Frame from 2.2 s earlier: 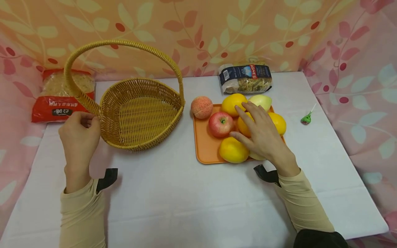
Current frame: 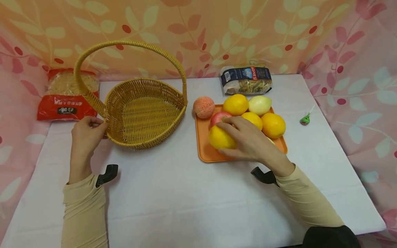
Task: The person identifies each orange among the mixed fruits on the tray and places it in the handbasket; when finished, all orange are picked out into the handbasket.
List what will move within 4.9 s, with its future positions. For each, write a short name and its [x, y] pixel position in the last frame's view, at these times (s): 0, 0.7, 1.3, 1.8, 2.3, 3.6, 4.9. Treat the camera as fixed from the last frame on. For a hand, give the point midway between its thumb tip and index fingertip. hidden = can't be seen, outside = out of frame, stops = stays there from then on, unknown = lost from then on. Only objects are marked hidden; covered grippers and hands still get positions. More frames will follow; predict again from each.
orange: [223, 137] [166, 110] [155, 114] [161, 116] stops
right hand: [218, 138] [161, 110] [149, 113] [155, 116] [154, 115] [214, 102] [274, 120]

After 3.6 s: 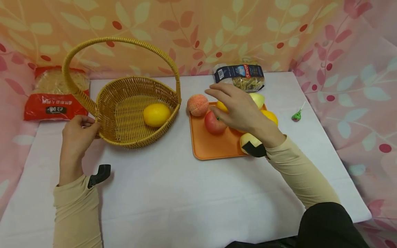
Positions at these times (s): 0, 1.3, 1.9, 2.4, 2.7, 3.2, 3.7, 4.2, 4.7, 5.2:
orange: [269, 119] [265, 122] [265, 121] [266, 121] [267, 115] [253, 103] [224, 99] [198, 100] [154, 110] [123, 122]
right hand: [208, 100] [267, 117] [266, 117] [266, 117] [269, 110] [254, 101] [223, 99] [193, 101] [149, 110] [118, 125]

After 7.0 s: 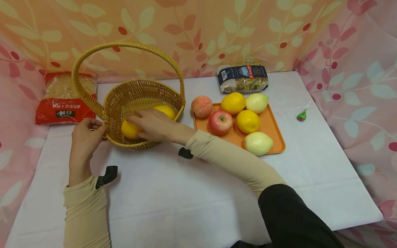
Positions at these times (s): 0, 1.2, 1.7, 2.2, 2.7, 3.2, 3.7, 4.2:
orange: [247, 121] [247, 121] [247, 121] [247, 122] [247, 121] [239, 105] [197, 101] [162, 100]
right hand: [129, 127] [252, 111] [248, 121] [246, 121] [246, 120] [239, 104] [195, 103] [159, 102]

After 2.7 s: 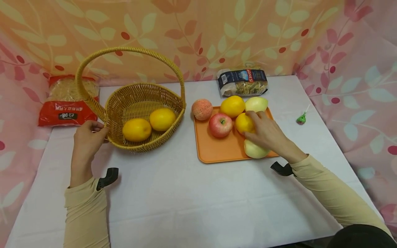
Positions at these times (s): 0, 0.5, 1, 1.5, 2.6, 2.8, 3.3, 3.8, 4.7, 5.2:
orange: [246, 123] [238, 107] [197, 104] [163, 103] [150, 95] [152, 95] [154, 98] [155, 101] stops
right hand: [246, 123] [238, 107] [195, 106] [160, 105] [148, 91] [151, 90] [150, 96] [152, 98] [181, 109] [236, 98]

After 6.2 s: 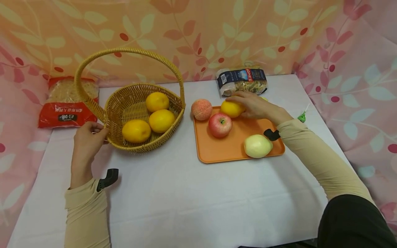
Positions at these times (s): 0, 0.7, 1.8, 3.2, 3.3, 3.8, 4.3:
orange: [233, 107] [232, 102] [177, 116] [135, 102] [134, 103] [134, 108] [133, 102]
right hand: [233, 107] [234, 103] [176, 117] [128, 103] [128, 105] [128, 107] [134, 112]

